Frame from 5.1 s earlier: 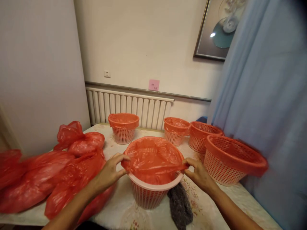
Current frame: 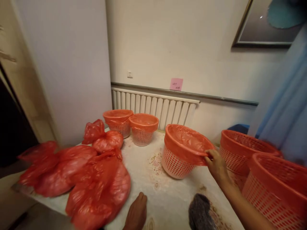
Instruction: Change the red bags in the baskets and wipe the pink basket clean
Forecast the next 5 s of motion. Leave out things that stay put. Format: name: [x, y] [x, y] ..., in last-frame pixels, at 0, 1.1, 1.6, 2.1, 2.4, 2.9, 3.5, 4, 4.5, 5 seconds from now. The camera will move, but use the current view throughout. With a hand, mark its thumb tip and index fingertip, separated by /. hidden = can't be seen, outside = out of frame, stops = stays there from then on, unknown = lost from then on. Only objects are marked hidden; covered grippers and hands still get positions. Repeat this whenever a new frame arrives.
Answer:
pale pink perforated basket: [184, 155] [166, 197] [165, 199] [165, 200] [162, 201] stops
red plastic bag: [188, 142] [169, 181] [170, 185] [171, 189] [170, 193] [169, 191] [168, 191] [165, 186] [162, 190] [159, 184]
left hand: [143, 208]/[147, 200] [142, 198]/[139, 201] [145, 202]/[142, 205] [142, 209]/[137, 209] [138, 206]/[134, 206] [134, 199]/[128, 200] [130, 194]/[124, 191] [139, 186]/[140, 184] [148, 193]/[152, 193] [128, 164]/[127, 162]
right hand: [206, 155]/[204, 154] [200, 213]/[200, 207] [210, 224]/[209, 213] outside/[216, 229] outside/[214, 228] [212, 229]/[208, 217] [217, 209]/[219, 206] [198, 191]/[194, 193] [180, 200]/[177, 205] [178, 182]/[177, 182]

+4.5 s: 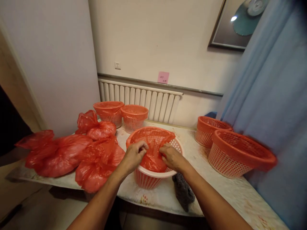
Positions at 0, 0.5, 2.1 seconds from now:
left hand: [144, 152]/[146, 152] [127, 138]/[126, 138] [129, 125]/[129, 124]
right hand: [164, 156]/[162, 159] [163, 146]/[162, 147] [168, 126]/[167, 127]

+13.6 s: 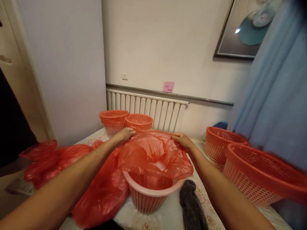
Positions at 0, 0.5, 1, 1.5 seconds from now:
pale pink perforated basket: [152, 187] [153, 174] [154, 178] [153, 187]
red plastic bag: [154, 158] [152, 166] [153, 164] [154, 163]
right hand: [171, 136]/[172, 139] [166, 140]/[170, 144] [176, 155]/[176, 158] [180, 163]/[176, 162]

